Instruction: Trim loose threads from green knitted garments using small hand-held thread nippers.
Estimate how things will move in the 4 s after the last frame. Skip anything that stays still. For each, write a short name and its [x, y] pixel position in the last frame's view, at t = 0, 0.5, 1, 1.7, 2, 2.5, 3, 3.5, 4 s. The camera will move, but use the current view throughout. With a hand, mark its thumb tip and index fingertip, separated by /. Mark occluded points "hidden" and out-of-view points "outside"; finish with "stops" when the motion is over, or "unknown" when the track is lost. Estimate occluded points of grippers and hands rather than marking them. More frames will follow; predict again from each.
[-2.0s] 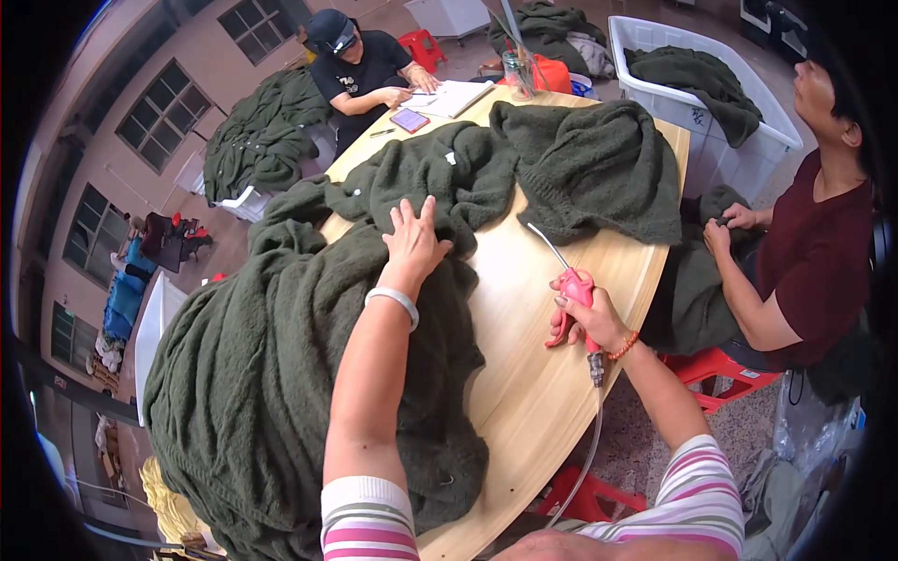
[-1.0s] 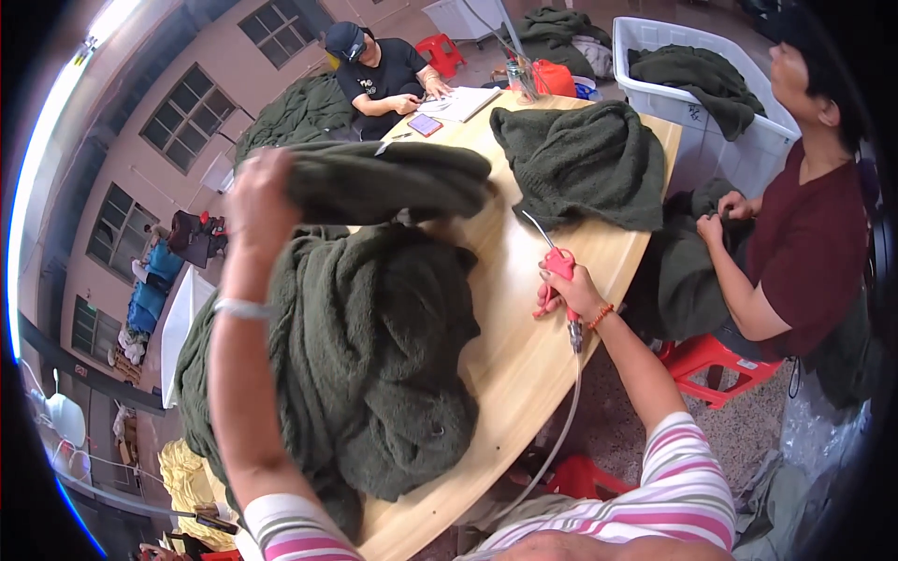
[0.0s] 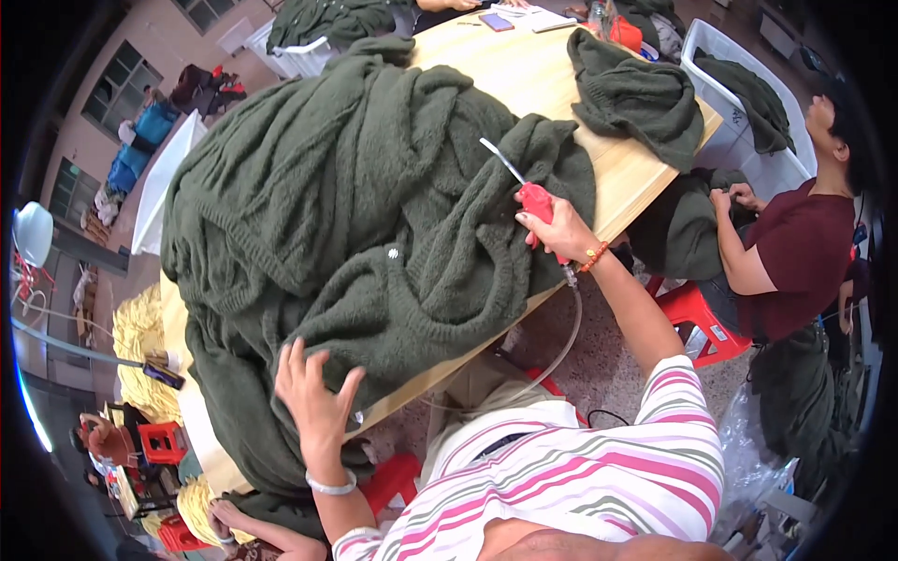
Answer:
red air blow gun with metal nozzle: [536, 203] [585, 249] [562, 292] [573, 274] [572, 272] [592, 262] [581, 260] [587, 241] [590, 233]
green knitted cardigan: [428, 280] [451, 282] [464, 268] [482, 248] [483, 249] [498, 247] [490, 246] [492, 249] [492, 257]
left hand: [355, 378]/[325, 360] [504, 230]/[484, 204] [484, 219]/[487, 224] [505, 198]/[504, 199] [497, 198]/[498, 199] [530, 187]/[515, 163] [508, 172]/[507, 176] [534, 170]/[509, 153] [523, 160]/[525, 161]
right hand: [518, 216]/[516, 199] [571, 259]/[565, 237] [557, 306]/[557, 284] [569, 287]/[571, 268] [570, 281]/[571, 264] [583, 273]/[587, 254] [579, 270]/[581, 253] [580, 254]/[583, 234] [586, 243]/[590, 228]

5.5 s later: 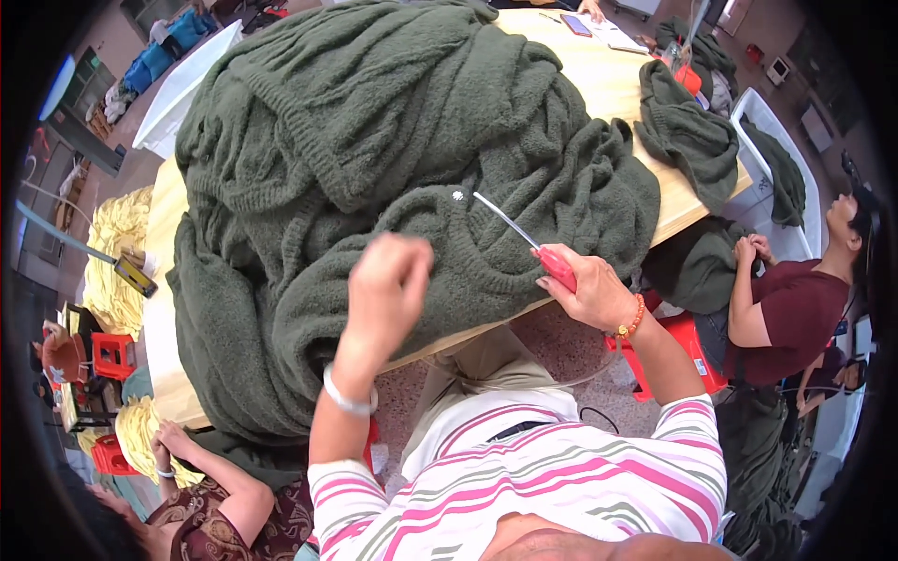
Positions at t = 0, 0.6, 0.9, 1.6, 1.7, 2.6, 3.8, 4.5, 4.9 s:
red air blow gun with metal nozzle: [556, 266] [557, 274] [569, 310] [575, 317] [565, 332] [531, 337] [503, 316] [489, 281] [497, 268]
green knitted cardigan: [470, 266] [478, 271] [452, 283] [468, 278] [470, 280] [470, 277] [466, 289] [452, 301] [456, 294]
left hand: [432, 274]/[431, 268] [470, 277]/[459, 264] [483, 262]/[477, 252] [477, 267]/[475, 258] [475, 267]/[475, 261] [433, 285]/[428, 273] [422, 309]/[418, 299] [346, 323]/[340, 291] [362, 354]/[365, 332]
right hand: [547, 282]/[545, 250] [549, 287]/[545, 255] [564, 327]/[557, 295] [570, 338]/[566, 312] [568, 343]/[562, 318] [538, 345]/[532, 322] [506, 325]/[492, 301] [485, 297]/[475, 270] [489, 285]/[484, 254]

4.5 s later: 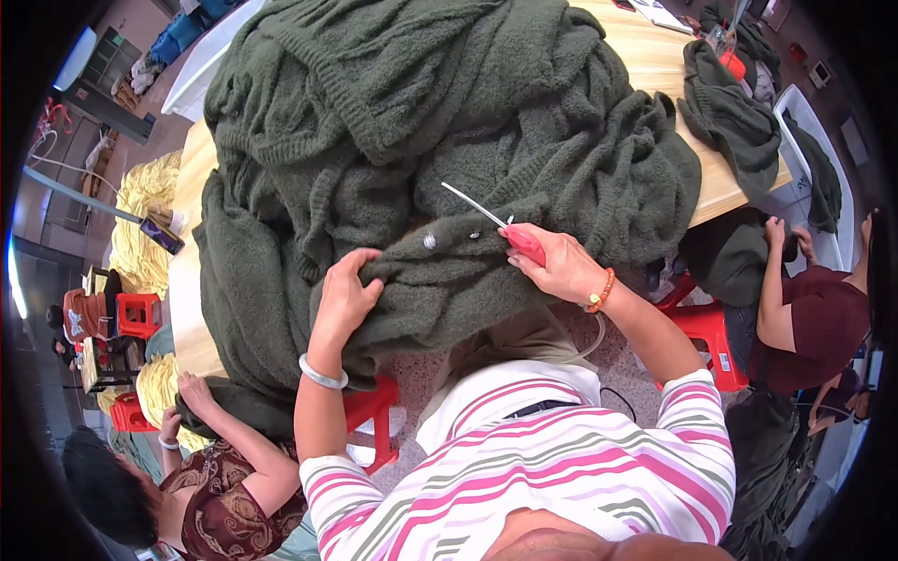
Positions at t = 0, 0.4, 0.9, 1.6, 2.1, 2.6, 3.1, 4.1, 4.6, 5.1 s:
red air blow gun with metal nozzle: [523, 243] [532, 230] [538, 234] [562, 319] [549, 316] [558, 293] [569, 321] [556, 270] [595, 254] [592, 308]
green knitted cardigan: [484, 259] [488, 252] [493, 249] [501, 246] [504, 250] [502, 252] [504, 254] [512, 247] [515, 246] [515, 238]
left hand: [373, 277]/[370, 243] [388, 309]/[392, 286] [447, 269]/[432, 246] [447, 278]/[443, 268] [443, 277]/[443, 270] [448, 277]/[451, 271] [456, 286]/[460, 271] [489, 291]/[467, 250] [453, 247]/[459, 236] [474, 242]/[477, 233]
right hand: [518, 259]/[510, 231] [523, 246]/[520, 214] [531, 253]/[525, 220] [571, 332]/[550, 295] [558, 334]/[536, 296] [561, 304]/[546, 269] [576, 336]/[555, 301] [550, 288]/[533, 254] [582, 273]/[578, 237] [594, 324]/[581, 289]

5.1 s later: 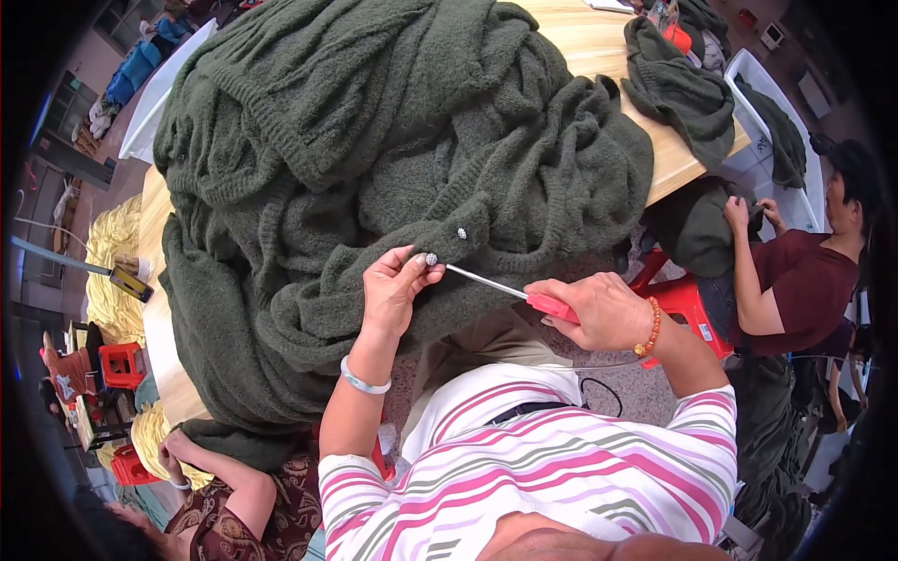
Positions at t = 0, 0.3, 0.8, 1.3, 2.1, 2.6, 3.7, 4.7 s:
red air blow gun with metal nozzle: [550, 306] [544, 307] [550, 307] [571, 291] [495, 223] [520, 171] [533, 154] [505, 242]
left hand: [421, 256]/[424, 247] [427, 262]/[430, 252] [439, 258]/[438, 237] [460, 230]/[457, 224] [442, 273]/[434, 239] [394, 298]/[395, 291] [273, 288]/[266, 279] [395, 209]/[392, 203]
right hand: [555, 321]/[536, 288] [552, 320]/[532, 289] [555, 320]/[535, 292] [571, 305]/[561, 273] [493, 240]/[490, 227] [504, 188]/[507, 187] [510, 171]/[508, 165] [513, 260]/[518, 244]

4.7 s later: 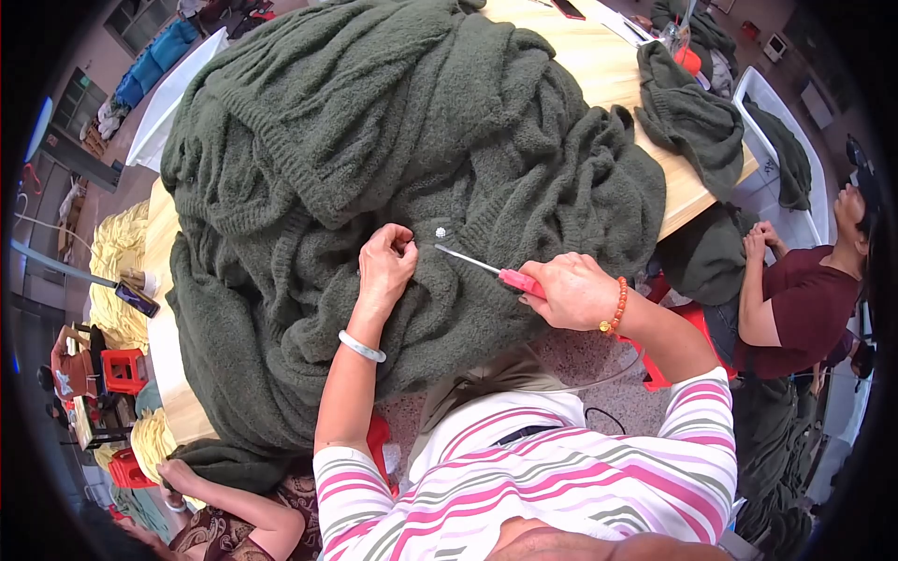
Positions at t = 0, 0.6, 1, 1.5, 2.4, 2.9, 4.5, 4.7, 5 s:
red air blow gun with metal nozzle: [521, 282] [521, 295] [519, 312] [525, 325] [527, 329] [523, 324] [456, 347] [416, 346] [516, 247]
green knitted cardigan: [470, 280] [475, 276] [462, 281] [460, 288] [464, 293] [465, 289] hidden [144, 446] [212, 368]
left hand: [409, 241]/[406, 236] [417, 249]/[413, 246] [419, 273]/[413, 250] [416, 285]/[404, 253] [408, 291]/[405, 268] [399, 263]/[389, 238] unknown
right hand: [528, 300]/[533, 283] [531, 309]/[537, 292] [533, 326]/[534, 307] [542, 340]/[545, 323] [542, 343]/[543, 326] [535, 334]/[534, 317] [465, 357]/[440, 336] [432, 353]/[411, 335] [500, 267]/[496, 234]

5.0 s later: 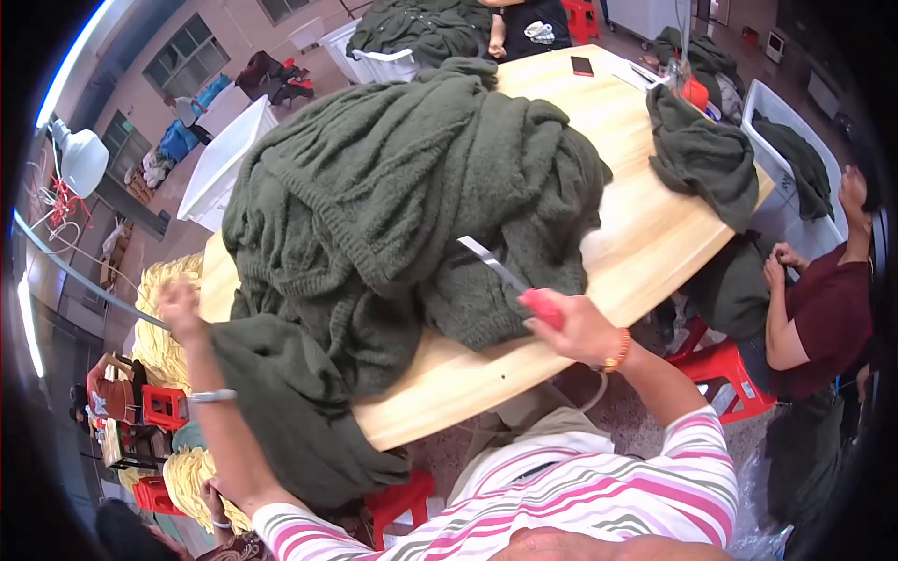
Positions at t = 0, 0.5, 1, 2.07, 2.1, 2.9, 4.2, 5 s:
red air blow gun with metal nozzle: [542, 307] [585, 287] [603, 292] [596, 306] [593, 307] [541, 107] [640, 269] [607, 285]
green knitted cardigan: [400, 189] [400, 189] [420, 172] [483, 263] [485, 265] [490, 187] [504, 195] [504, 212]
left hand: [172, 284]/[164, 280] [294, 152]/[245, 172] [412, 188]/[426, 156] [418, 299]/[398, 268] [423, 296]/[403, 264] [483, 111]/[506, 69] [529, 322]/[525, 298] [535, 204]/[517, 201]
right hand: [529, 326]/[524, 297] [572, 299]/[566, 279] [588, 301]/[583, 279] [584, 316]/[575, 290] [582, 318]/[572, 292] [518, 113]/[522, 117] [623, 280]/[618, 253] [604, 296]/[604, 273]

